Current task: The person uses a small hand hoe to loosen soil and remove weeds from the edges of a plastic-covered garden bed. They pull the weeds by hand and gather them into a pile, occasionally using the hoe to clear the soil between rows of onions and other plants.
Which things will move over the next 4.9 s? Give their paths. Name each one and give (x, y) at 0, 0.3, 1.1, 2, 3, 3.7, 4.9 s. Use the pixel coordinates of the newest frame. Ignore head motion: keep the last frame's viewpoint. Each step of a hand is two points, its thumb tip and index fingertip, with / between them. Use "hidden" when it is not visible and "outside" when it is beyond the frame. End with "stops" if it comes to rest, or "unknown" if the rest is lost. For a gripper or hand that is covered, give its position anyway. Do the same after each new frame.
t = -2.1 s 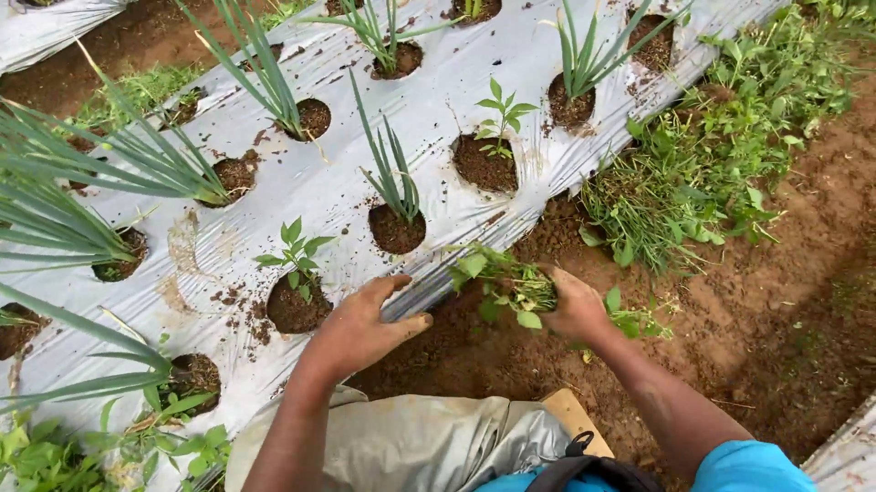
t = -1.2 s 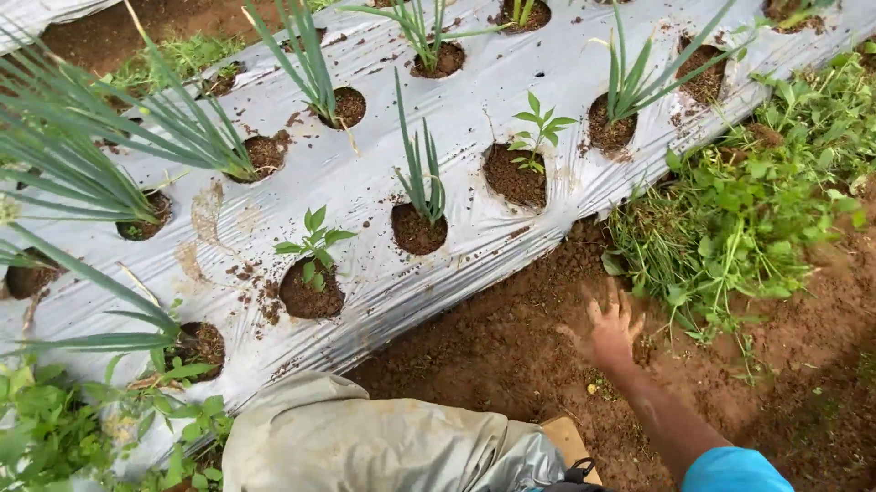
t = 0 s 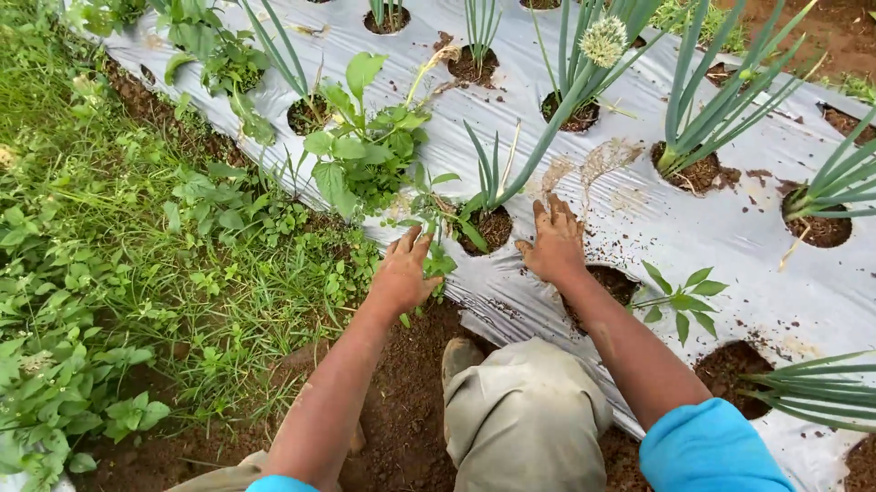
left hand: (443, 278)/(430, 237) (465, 227)/(460, 191) (446, 210)/(448, 207) (458, 227)/(456, 226) (441, 226)/(436, 214) (465, 226)/(462, 221) (491, 230)/(479, 224)
right hand: (525, 248)/(539, 215) (515, 224)/(525, 197) stops

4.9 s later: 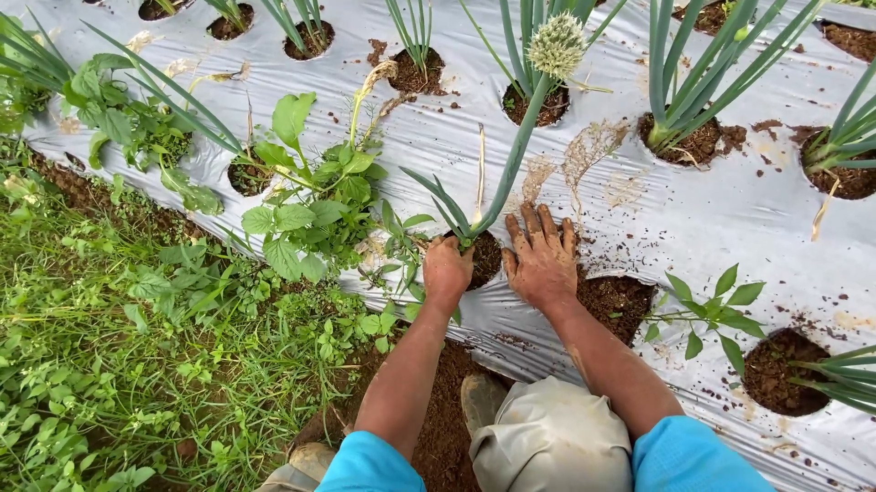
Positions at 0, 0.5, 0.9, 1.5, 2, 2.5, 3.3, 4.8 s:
small handful of broad-leaved weeds: (427, 260) (424, 251) (429, 253) (426, 253) (415, 255) (413, 260) (377, 258) (418, 242)
left hand: (478, 257)/(463, 252) (433, 251)/(424, 253) (460, 263)/(456, 253) (460, 263)/(453, 254) (426, 273)/(418, 269) (418, 277)/(412, 261) (386, 286)/(373, 279) (406, 250)/(399, 245)
right hand: (504, 251)/(509, 217) (497, 256)/(491, 231) (503, 260)/(499, 250) (504, 257)/(504, 254) (500, 256)/(506, 257) (500, 260)/(500, 260) stops

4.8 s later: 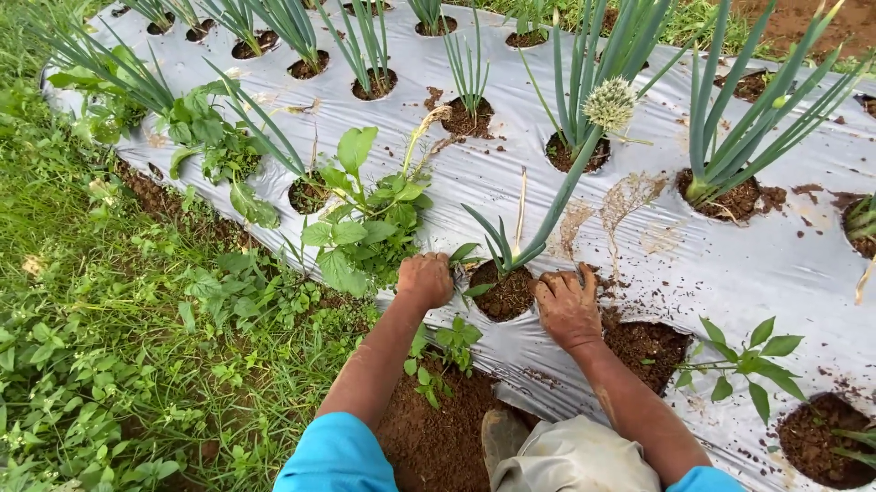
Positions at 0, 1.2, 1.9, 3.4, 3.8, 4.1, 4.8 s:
small handful of broad-leaved weeds: (457, 271) (432, 264) (426, 267) (473, 310) (403, 351) (453, 338) (438, 375)
left hand: (446, 276)/(439, 272) (429, 268)/(431, 272) (423, 276)/(426, 277) (470, 317)/(464, 319) (408, 348)/(386, 356) (484, 359)/(458, 320) (455, 385)/(428, 369)

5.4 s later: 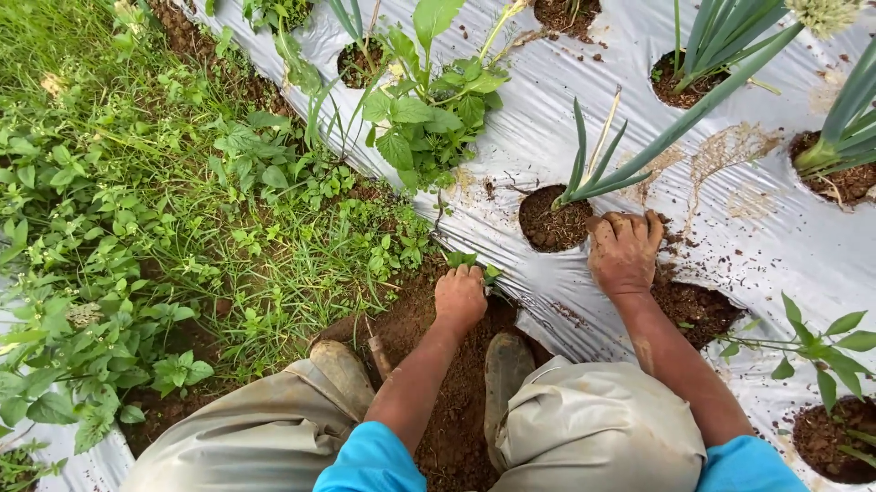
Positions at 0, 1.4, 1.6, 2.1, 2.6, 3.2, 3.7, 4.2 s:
small handful of broad-leaved weeds: (468, 269) (494, 308) (496, 319) (431, 260) (484, 311) (447, 289) (482, 259) (695, 323)
left hand: (478, 286)/(475, 281) (486, 285)/(483, 295) (502, 291)/(505, 297) (429, 239)/(421, 253) (491, 289)/(470, 304) (429, 274)/(417, 296) (494, 246)/(462, 258) (731, 341)/(697, 309)
right hand: (596, 227)/(595, 226) (597, 228)/(593, 224) (596, 229)/(593, 228) (593, 224)/(597, 227) (596, 224)/(599, 226) (591, 225)/(596, 223) (565, 243)/(562, 241) (748, 305)/(721, 264)

